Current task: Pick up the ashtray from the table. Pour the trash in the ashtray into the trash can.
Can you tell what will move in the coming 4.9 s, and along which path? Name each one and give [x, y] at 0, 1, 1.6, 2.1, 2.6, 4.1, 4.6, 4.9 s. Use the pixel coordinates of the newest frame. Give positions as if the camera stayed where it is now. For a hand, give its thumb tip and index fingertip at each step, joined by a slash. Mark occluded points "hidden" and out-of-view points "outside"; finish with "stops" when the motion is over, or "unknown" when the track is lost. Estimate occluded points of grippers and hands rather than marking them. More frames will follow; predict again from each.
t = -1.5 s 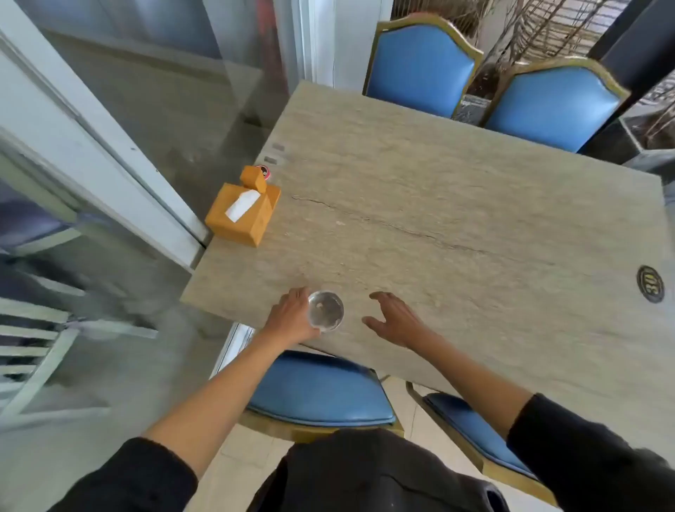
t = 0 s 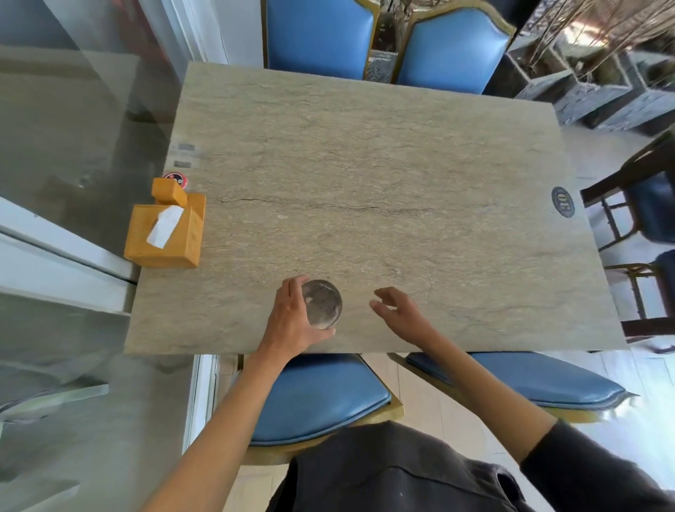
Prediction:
round metal ashtray: [321, 303] [621, 372] outside outside outside [578, 258] [543, 268] [544, 267]
trash can with black bag liner: hidden hidden [541, 272] [541, 272] [541, 272] [541, 272] [528, 268] [526, 269]
left hand: [336, 334]/[308, 279] [654, 435]/[612, 330] outside outside outside [558, 300]/[545, 301] [522, 295]/[514, 304] [519, 299]/[513, 302]
right hand: [371, 302]/[375, 294] [641, 351]/[595, 344] outside outside outside [579, 248]/[566, 255] [540, 257]/[533, 266] [536, 260]/[540, 267]

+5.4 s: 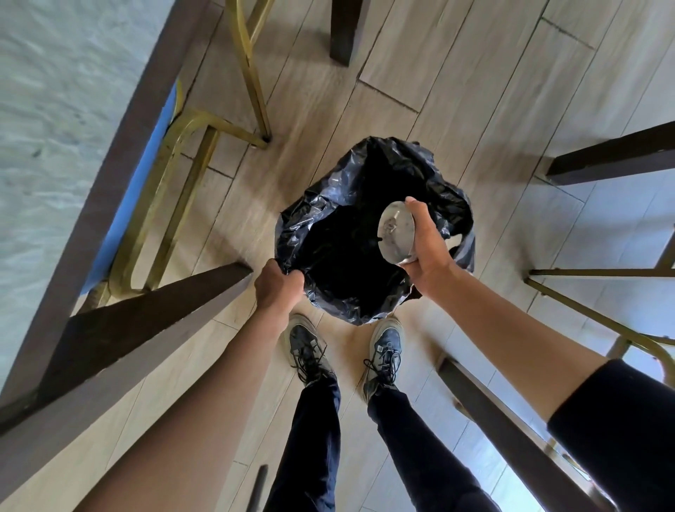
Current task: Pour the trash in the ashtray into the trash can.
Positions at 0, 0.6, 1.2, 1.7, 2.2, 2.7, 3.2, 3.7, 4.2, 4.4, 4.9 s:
round metal ashtray: [397, 232] [387, 242] [391, 238] [378, 246] [379, 261] [385, 260] [391, 257] [391, 249] [388, 277] stops
trash can with black bag liner: [372, 229] [377, 248] [375, 247] [376, 247] [377, 248] [380, 253] [380, 256] [380, 255] [381, 257] [382, 260] [383, 264]
left hand: [294, 274]/[288, 274] [300, 267]/[290, 269] [299, 267]/[290, 266] [300, 266]/[290, 269] [300, 267]/[291, 268] [304, 265]/[292, 267] [306, 265]/[296, 270] stops
right hand: [402, 205]/[387, 217] [375, 232]/[379, 226] [373, 227]/[390, 218] [352, 253]/[384, 234] [353, 271]/[383, 245] [360, 276]/[393, 245] [391, 233]/[387, 241] [367, 261]/[395, 234] [376, 295]/[393, 268] [380, 298]/[394, 270] [372, 290]/[383, 282]

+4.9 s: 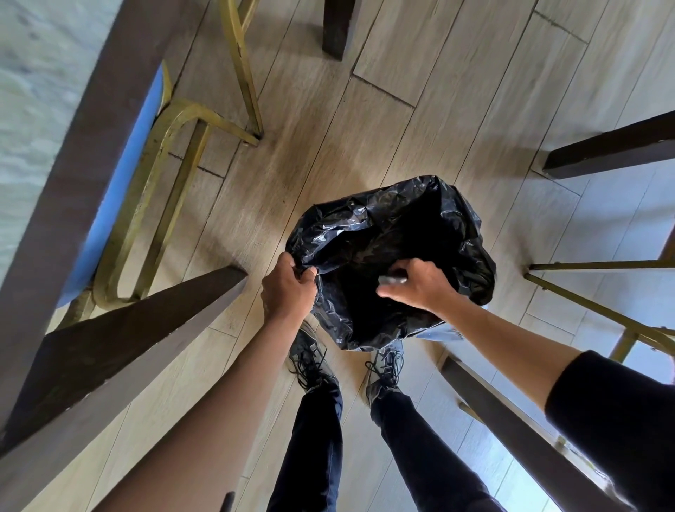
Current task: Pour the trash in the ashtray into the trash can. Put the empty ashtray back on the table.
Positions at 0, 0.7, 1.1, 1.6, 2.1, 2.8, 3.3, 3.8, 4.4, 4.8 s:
round metal ashtray: [394, 279] [421, 258] [488, 296] hidden hidden hidden hidden hidden hidden hidden
trash can with black bag liner: [388, 263] [386, 262] [421, 311] stops
left hand: [313, 267]/[301, 270] [309, 270]/[297, 275] [352, 334]/[361, 335] unknown
right hand: [377, 291]/[387, 281] [444, 234]/[413, 247] [546, 259]/[475, 268] unknown

